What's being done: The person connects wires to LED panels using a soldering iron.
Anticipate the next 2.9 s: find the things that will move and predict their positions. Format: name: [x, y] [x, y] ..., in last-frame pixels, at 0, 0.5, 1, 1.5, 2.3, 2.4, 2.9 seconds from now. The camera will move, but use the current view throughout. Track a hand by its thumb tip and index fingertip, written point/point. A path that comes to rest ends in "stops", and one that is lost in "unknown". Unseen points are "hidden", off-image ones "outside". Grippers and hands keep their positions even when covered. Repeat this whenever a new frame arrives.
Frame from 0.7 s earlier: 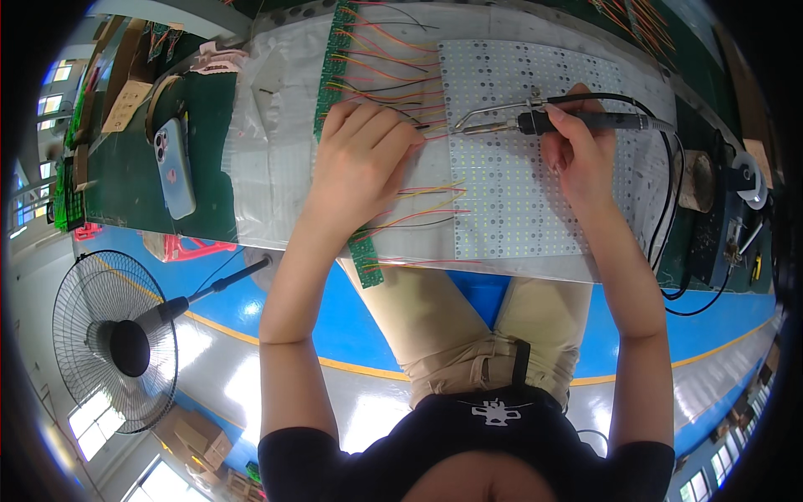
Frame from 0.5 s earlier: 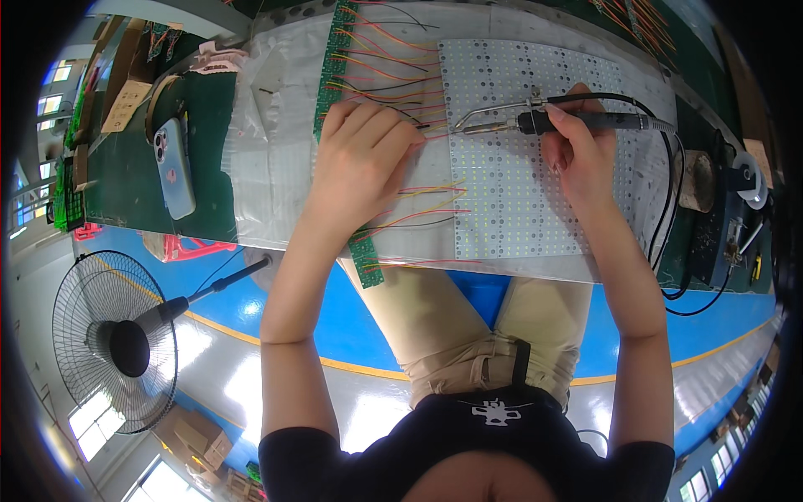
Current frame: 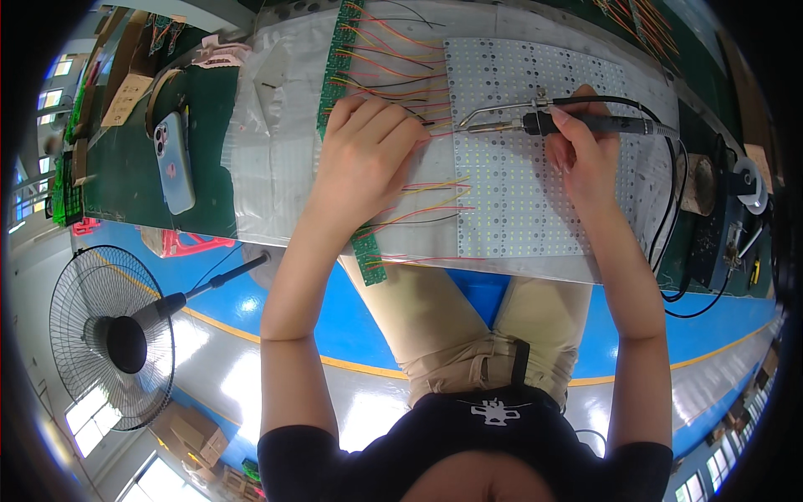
thin black wire: [398, 104] [398, 104] [400, 103] [420, 120] [426, 121] stops
left hand: [415, 143]/[421, 138] [416, 144]/[422, 139] [419, 141]/[422, 135] [425, 133]/[424, 122] stops
right hand: [555, 110]/[560, 115] [571, 105]/[574, 111] [565, 100]/[567, 104] [560, 100]/[564, 105] stops

